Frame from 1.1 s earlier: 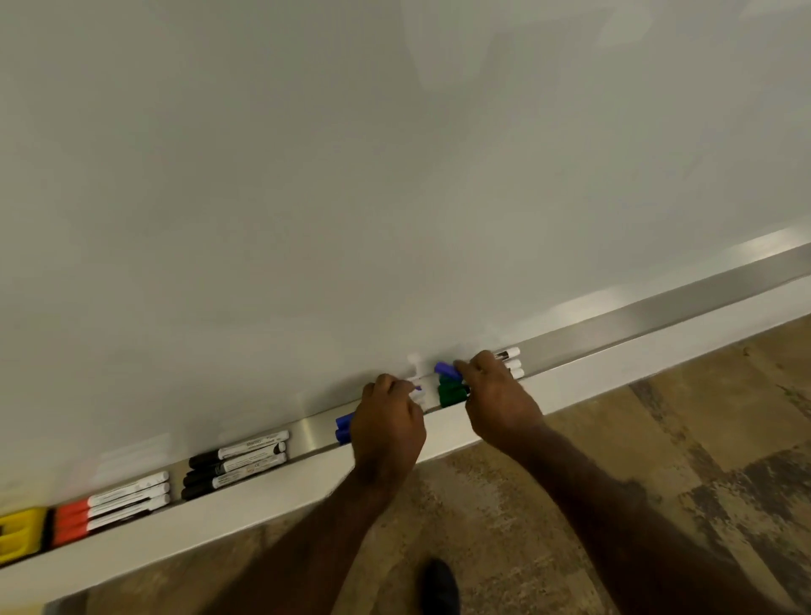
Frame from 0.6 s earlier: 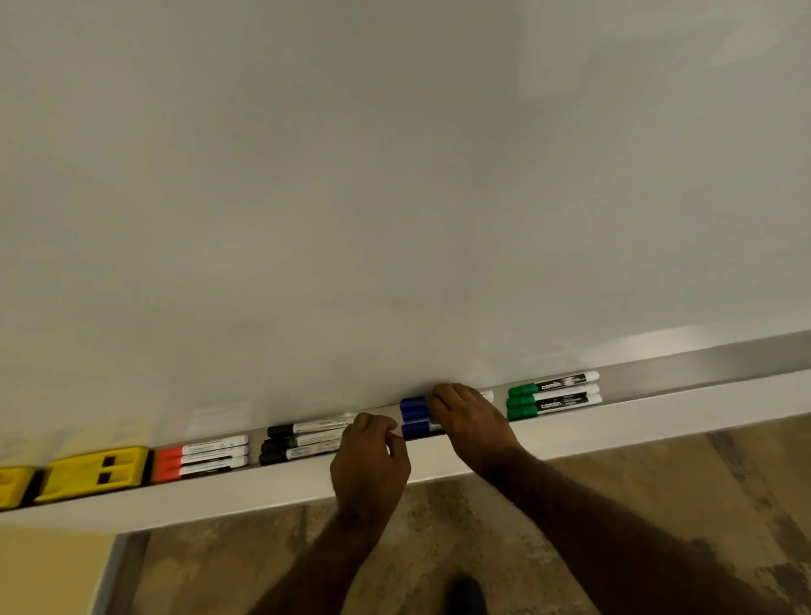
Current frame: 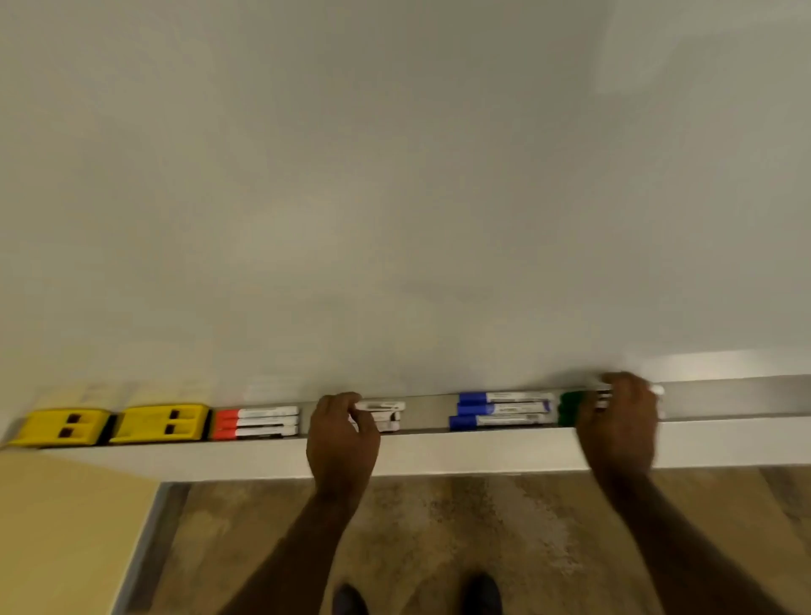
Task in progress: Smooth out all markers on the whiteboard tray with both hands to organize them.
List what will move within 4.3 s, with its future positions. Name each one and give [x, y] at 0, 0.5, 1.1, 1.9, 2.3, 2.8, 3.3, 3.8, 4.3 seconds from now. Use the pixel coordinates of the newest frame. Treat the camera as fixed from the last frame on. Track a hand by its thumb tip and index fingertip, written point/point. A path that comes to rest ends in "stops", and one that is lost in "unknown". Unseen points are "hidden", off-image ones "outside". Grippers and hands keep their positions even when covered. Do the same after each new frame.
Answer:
bunch of green-capped markers: [611, 404] [598, 404] [557, 406] [555, 408] [575, 406] [586, 406] stops
bunch of blue-capped markers: [502, 410] [502, 410] [463, 410] [461, 411] [461, 411] [461, 411] [463, 410] [466, 410] [459, 421]
bunch of red-capped markers: [256, 422] [247, 427] [287, 423] [284, 423] [263, 425] stops
left hand: [359, 413]/[359, 399] [226, 432]/[213, 424] [264, 424]/[256, 420] [315, 450]/[286, 411] [294, 452]/[265, 414] [361, 461]/[332, 412] [410, 459]/[388, 410] [406, 457]/[384, 408] [369, 473]/[348, 420]
right hand: [596, 397]/[607, 384] [624, 396]/[646, 388] [572, 398]/[592, 389] [520, 438]/[547, 396] [541, 436]/[569, 395] [488, 446]/[514, 398] [440, 450]/[457, 401] [443, 451]/[459, 400] [400, 476]/[426, 416]

